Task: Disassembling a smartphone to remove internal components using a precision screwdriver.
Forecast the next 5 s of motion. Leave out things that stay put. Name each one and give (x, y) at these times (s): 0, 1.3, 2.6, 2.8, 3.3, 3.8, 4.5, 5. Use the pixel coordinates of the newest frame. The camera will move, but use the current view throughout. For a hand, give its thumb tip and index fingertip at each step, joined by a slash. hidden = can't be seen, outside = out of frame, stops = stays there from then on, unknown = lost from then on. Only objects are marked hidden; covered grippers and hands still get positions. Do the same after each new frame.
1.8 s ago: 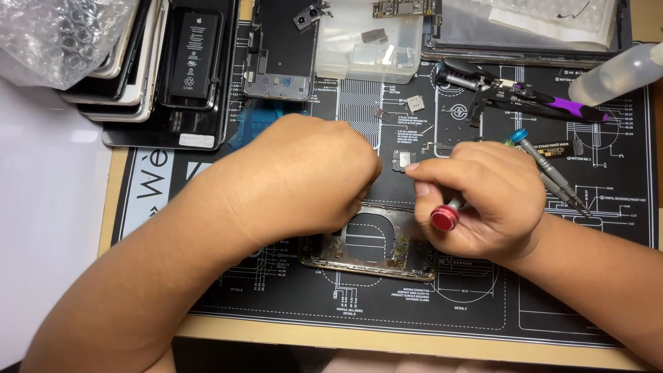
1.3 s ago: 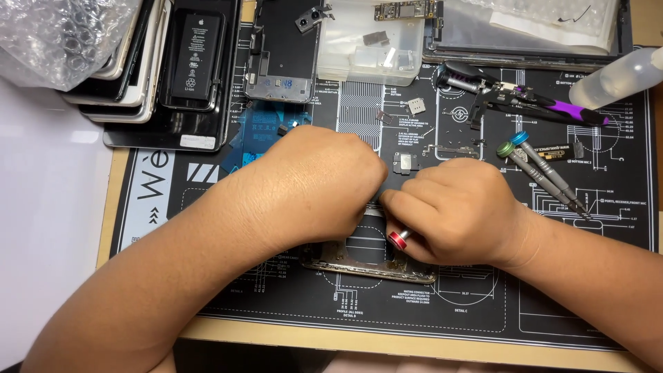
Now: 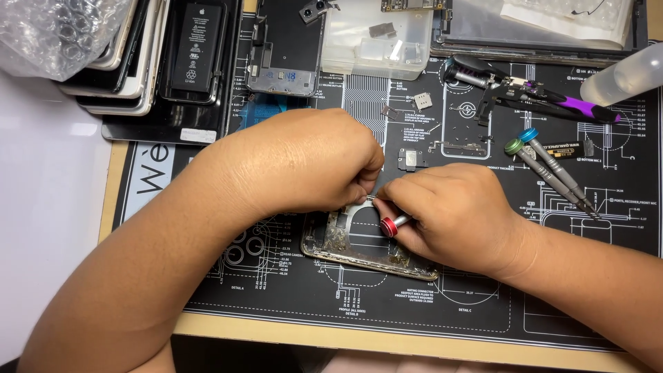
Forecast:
red-capped precision screwdriver: (403, 219) (519, 176) (467, 88) (464, 87) (459, 88) (433, 129) (432, 128) (438, 127)
left hand: (354, 187)/(348, 197) (362, 178)/(357, 197) (364, 182)/(356, 192) stops
right hand: (382, 202)/(411, 213) (559, 193)/(492, 160) (442, 102)/(521, 28) (443, 100)/(514, 27) (437, 103)/(503, 29) (412, 137)/(453, 61) (412, 131)/(453, 59) (415, 133)/(460, 61)

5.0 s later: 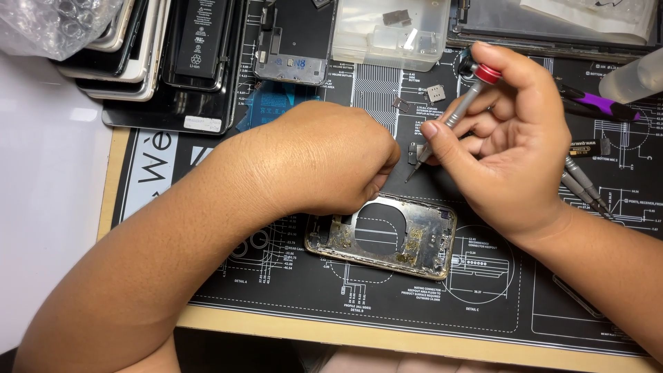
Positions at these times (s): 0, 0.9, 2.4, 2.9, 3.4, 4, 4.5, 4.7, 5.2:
red-capped precision screwdriver: (452, 120) (457, 293) (387, 287) (384, 286) (379, 286) stops
gold phone housing with round cutout: (381, 234) (371, 254) (373, 250) stops
left hand: (377, 176)/(366, 184) (350, 199)/(339, 211) (367, 198)/(341, 209) (368, 199)/(342, 209) (364, 197)/(334, 209) (365, 199)/(335, 211) (367, 197)/(342, 208) (371, 194)/(339, 208) (364, 196)/(344, 212)
right hand: (427, 126)/(479, 51) (441, 305)/(441, 269) (421, 359)/(388, 304) (405, 362)/(386, 305) (373, 362)/(383, 323) (406, 362)/(355, 353) (384, 359)/(351, 356) (361, 364)/(376, 317) (356, 361)/(376, 326)

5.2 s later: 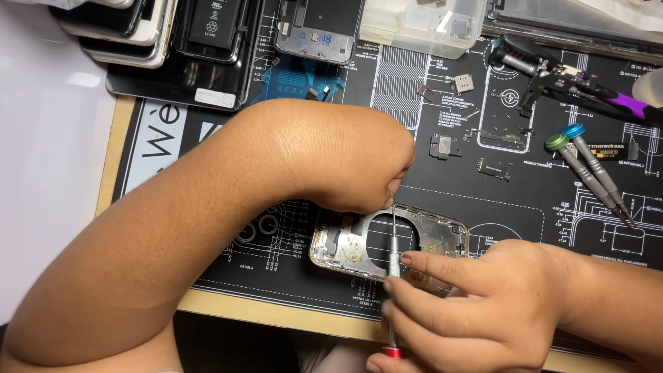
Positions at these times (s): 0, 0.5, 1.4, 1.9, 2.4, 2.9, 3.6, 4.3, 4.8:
red-capped precision screwdriver: (394, 280) (396, 279) (395, 278) (391, 278) (511, 245) (503, 88) (491, 89) (502, 83) (505, 79)
right hand: (371, 361)/(393, 325) (378, 358)/(379, 335) (386, 360)/(387, 337) (394, 355)/(364, 352) (515, 258)/(509, 249) (530, 72)/(586, 48) (513, 75)/(563, 55) (537, 57)/(578, 18) (537, 53)/(580, 17)

